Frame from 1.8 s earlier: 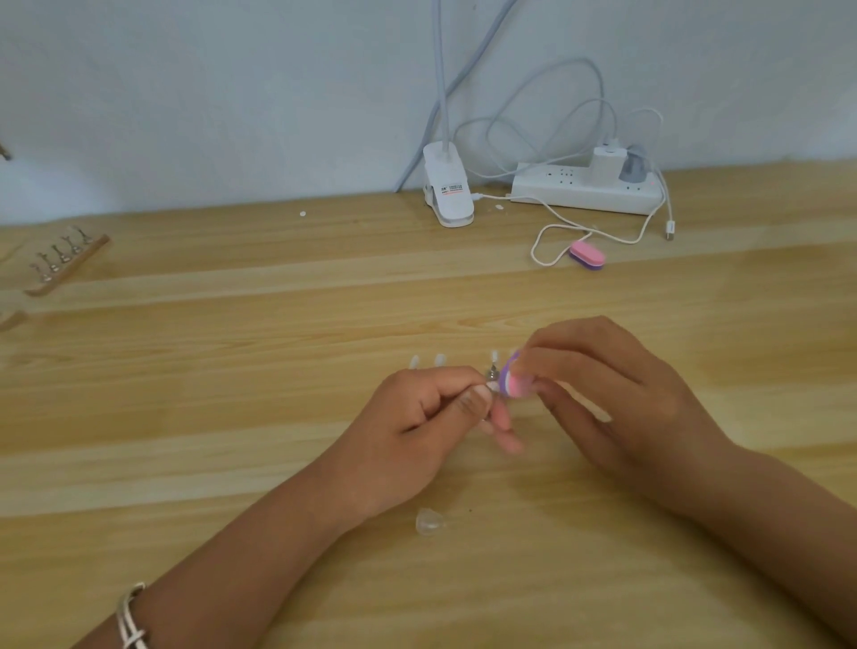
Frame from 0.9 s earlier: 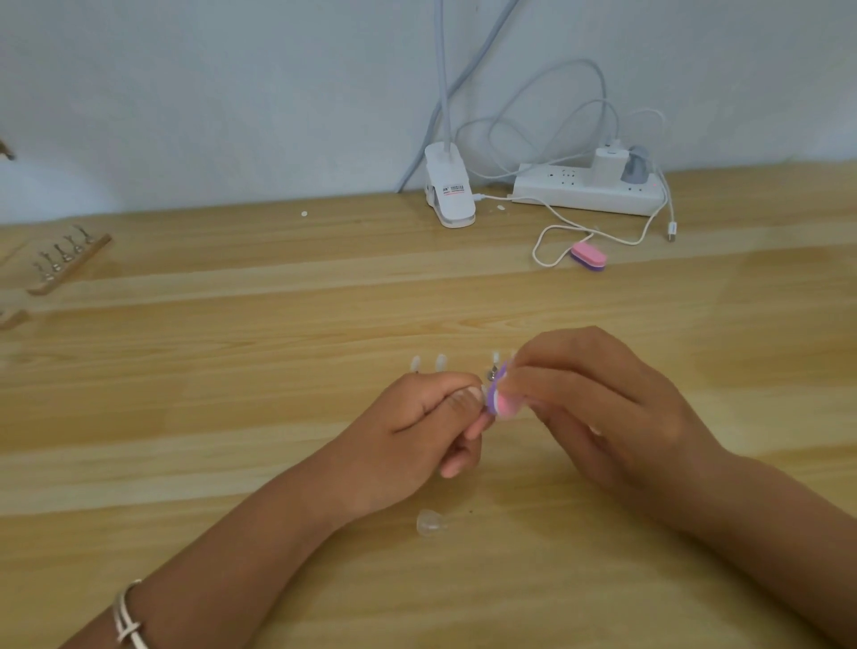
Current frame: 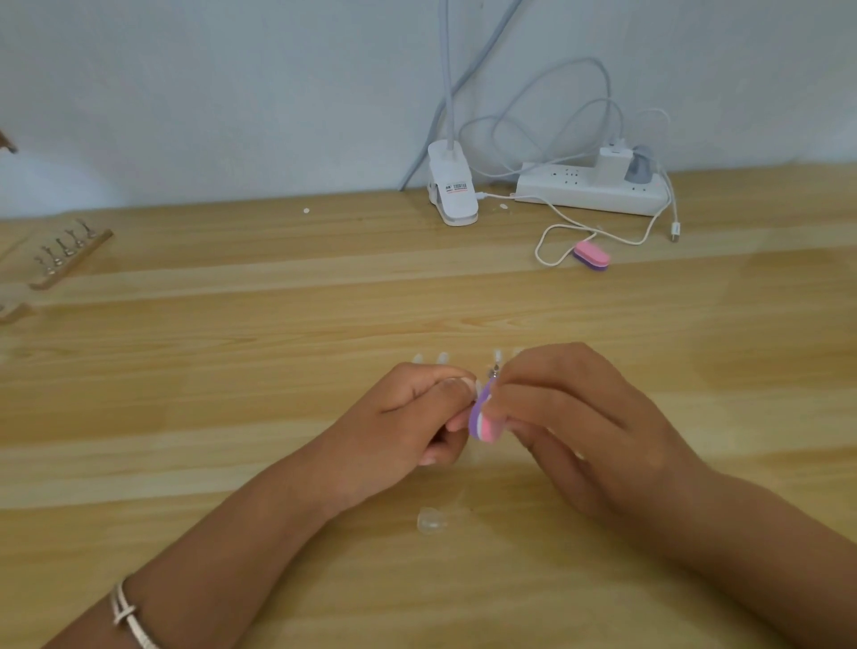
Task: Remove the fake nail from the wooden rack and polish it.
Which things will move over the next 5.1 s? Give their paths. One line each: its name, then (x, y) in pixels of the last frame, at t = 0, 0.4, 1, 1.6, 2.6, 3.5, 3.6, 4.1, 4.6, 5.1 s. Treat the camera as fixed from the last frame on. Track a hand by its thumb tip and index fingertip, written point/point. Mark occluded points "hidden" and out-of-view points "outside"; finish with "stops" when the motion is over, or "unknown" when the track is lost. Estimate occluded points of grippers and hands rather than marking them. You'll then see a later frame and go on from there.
pink and purple nail buffer: (485, 415) (496, 398) (498, 403) (499, 394) (482, 435) (508, 402) (502, 406) (486, 416) (512, 398) (490, 420)
clear fake nail on metal holder: (471, 387) (478, 388) (483, 384) (482, 381) hidden hidden hidden hidden hidden (489, 384)
left hand: (473, 382)/(453, 429) (473, 381)/(455, 431) (478, 373)/(473, 426) (475, 373)/(469, 429) (487, 398)/(517, 423) (505, 408)/(520, 402) (504, 407)/(520, 403) (495, 414)/(519, 412) (501, 412)/(519, 403) (488, 395)/(512, 404)
right hand: (517, 396)/(488, 401) (530, 384)/(499, 386) (527, 385)/(502, 390) (531, 383)/(501, 387) (531, 402)/(487, 404) (546, 381)/(507, 381) (546, 381)/(507, 381) (531, 391)/(489, 393) (553, 374)/(514, 379) (530, 397)/(496, 405)

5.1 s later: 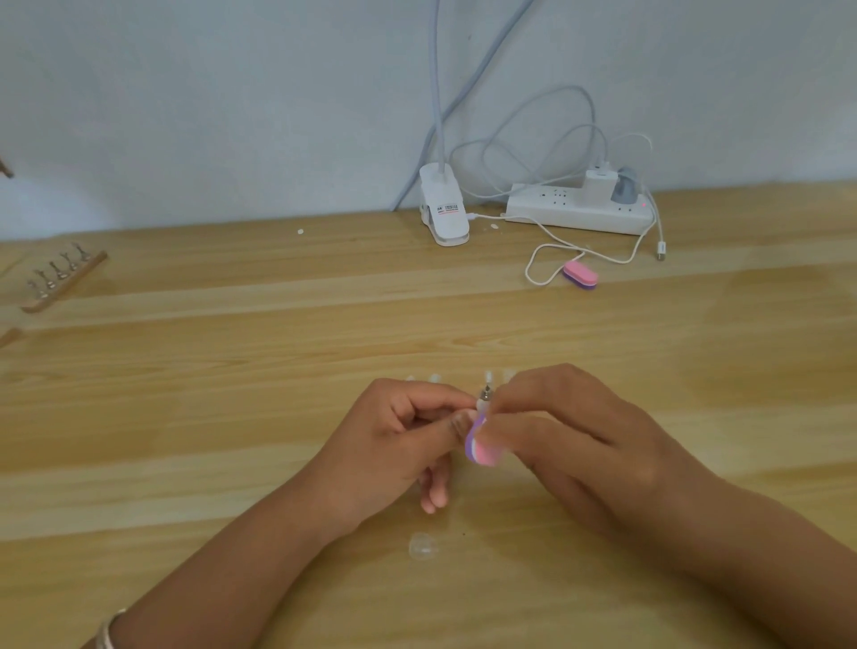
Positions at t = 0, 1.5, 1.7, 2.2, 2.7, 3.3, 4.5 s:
pink and purple nail buffer: (481, 443) (474, 436) (489, 417) (517, 385) (534, 373) (527, 354) (511, 368)
clear fake nail on metal holder: (479, 407) (469, 414) (471, 410) (481, 417) (449, 354) (482, 385) (463, 385)
left hand: (478, 418)/(502, 427) (480, 411)/(487, 463) (475, 409)/(470, 463) (475, 402)/(469, 459) (445, 356)/(456, 401) (487, 392)/(486, 383) (495, 403)/(495, 390)
right hand: (520, 419)/(486, 427) (507, 420)/(478, 423) (522, 405)/(490, 405) (545, 379)/(521, 374) (560, 371)/(539, 357) (545, 363)/(534, 350) (524, 381)/(511, 366)

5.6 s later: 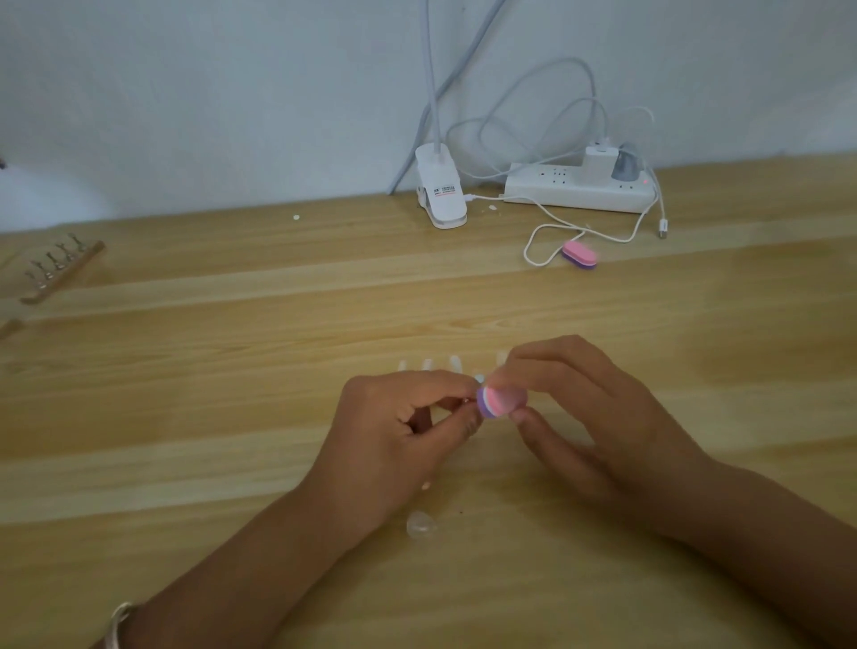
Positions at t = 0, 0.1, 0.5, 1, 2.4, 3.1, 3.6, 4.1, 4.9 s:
pink and purple nail buffer: (497, 400) (500, 396) (505, 390) (482, 405) (485, 408) (494, 393) (490, 397) (479, 401) (480, 415)
clear fake nail on metal holder: hidden hidden (483, 395) hidden (477, 381) (477, 376) hidden hidden hidden
left hand: (481, 405)/(497, 394) (476, 402)/(498, 388) (474, 400)/(490, 392) (466, 395)/(486, 388) (465, 387)/(487, 385) (469, 384)/(490, 384) (471, 388)/(495, 399) (477, 391)/(497, 405) (484, 398)/(495, 396)
right hand: (521, 397)/(493, 377) (528, 387)/(499, 378) (545, 382)/(506, 373) (511, 402)/(473, 404) (520, 386)/(484, 383) (525, 380)/(493, 378) (523, 381)/(493, 373) (517, 384)/(485, 380) (521, 387)/(480, 385)

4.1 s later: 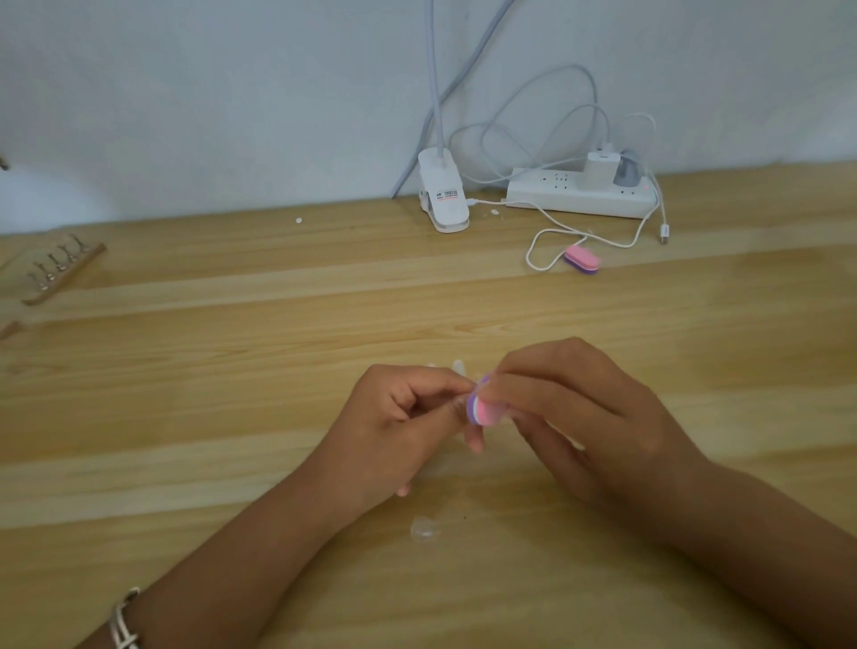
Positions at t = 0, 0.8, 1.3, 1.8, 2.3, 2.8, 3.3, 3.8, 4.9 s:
pink and purple nail buffer: (483, 405) (484, 420) (518, 370) (483, 417) (500, 393) (516, 368) (491, 421) (481, 431) (490, 411)
clear fake nail on metal holder: hidden hidden (492, 403) (493, 404) (494, 404) (495, 404) hidden hidden (482, 380)
left hand: (482, 396)/(501, 410) (489, 402)/(499, 401) (480, 405)/(493, 406) (477, 401)/(497, 398) (492, 404)/(505, 410) (487, 409)/(497, 408) (498, 411)/(508, 398) (485, 409)/(499, 398) (473, 388)/(490, 381)
right hand: (521, 389)/(489, 385) (526, 392)/(485, 389) (558, 358)/(524, 346) (519, 401)/(484, 397) (531, 379)/(503, 367) (552, 358)/(519, 348) (530, 396)/(490, 388) (523, 403)/(485, 406) (522, 391)/(491, 384)

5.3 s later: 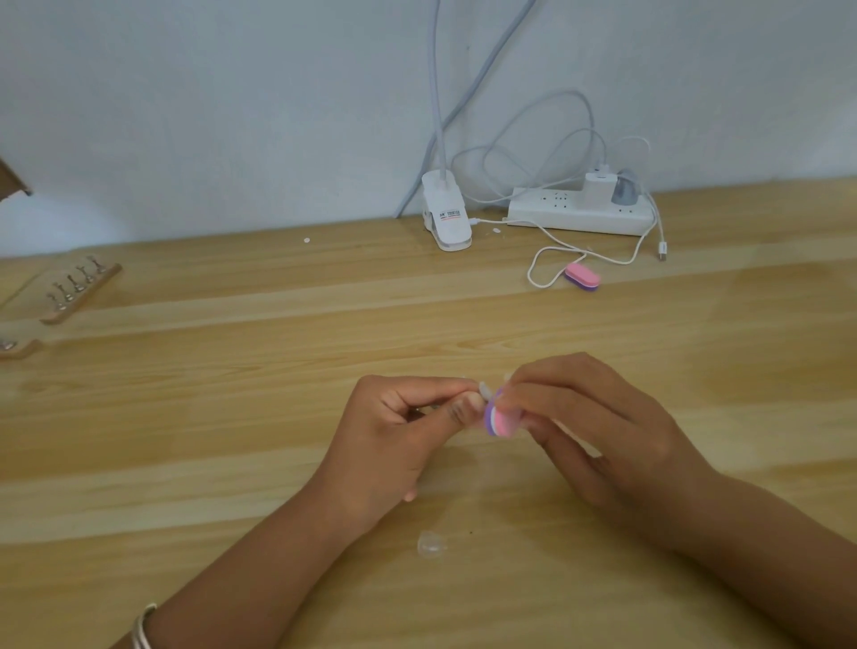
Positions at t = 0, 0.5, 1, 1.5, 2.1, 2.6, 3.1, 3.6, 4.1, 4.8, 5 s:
pink and purple nail buffer: (501, 416) (496, 418) (498, 419) (515, 395) (488, 431) (510, 410) (511, 413) (485, 435) (500, 413) (499, 429) (490, 438)
clear fake nail on metal holder: (485, 391) (485, 398) (485, 404) (485, 411) hidden hidden hidden hidden hidden (491, 402) (489, 401)
left hand: (477, 396)/(495, 390) (484, 404)/(508, 413) (476, 411)/(492, 447) (476, 404)/(481, 445) (479, 395)/(479, 445) (495, 405)/(499, 446) (497, 415)/(511, 433) (494, 414)/(511, 440) (503, 409)/(508, 445) (489, 400)/(495, 444) (487, 398)/(490, 444)
right hand: (530, 401)/(501, 397) (529, 402)/(503, 397) (529, 406)/(499, 401) (548, 386)/(513, 373) (521, 408)/(480, 414) (546, 388)/(506, 379) (560, 391)/(515, 395) (523, 411)/(483, 419) (535, 396)/(500, 386) (534, 405)/(496, 403) (524, 410)/(490, 412)

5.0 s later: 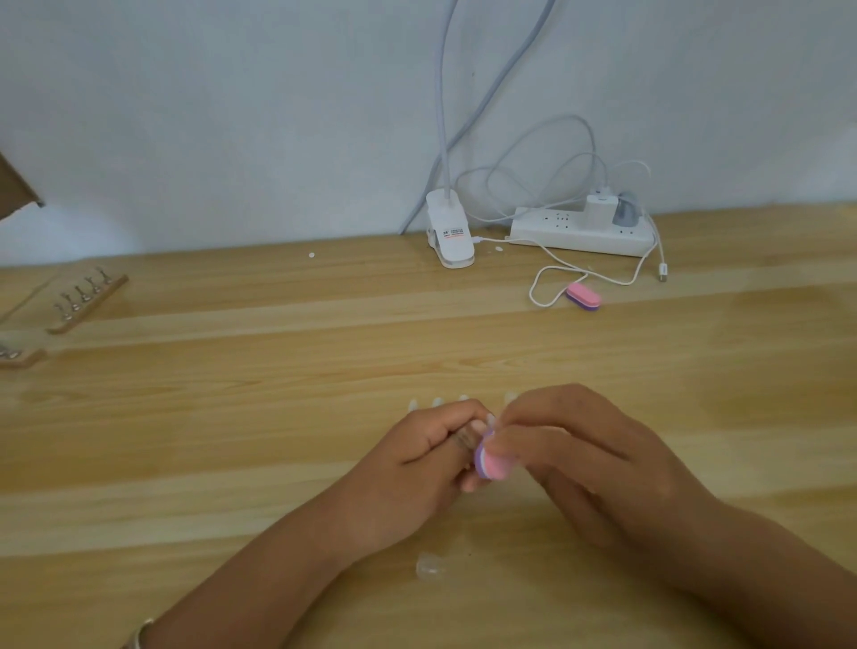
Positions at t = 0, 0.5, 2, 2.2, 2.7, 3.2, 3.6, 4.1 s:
pink and purple nail buffer: (491, 459) (507, 431) (498, 456) (522, 428) (507, 433) (496, 450) (526, 405) (520, 413)
left hand: (488, 419)/(490, 465) (481, 416)/(487, 462) (499, 441)/(510, 470) (493, 431)/(507, 460) (493, 427)/(504, 466) (483, 417)/(481, 464) (480, 414)/(485, 457) (491, 437)/(512, 442)
right hand: (526, 432)/(491, 433) (540, 416)/(507, 413) (537, 429)/(496, 428) (558, 407)/(519, 409) (542, 418)/(508, 410) (530, 432)/(497, 427) (554, 398)/(531, 389) (547, 409)/(522, 395)

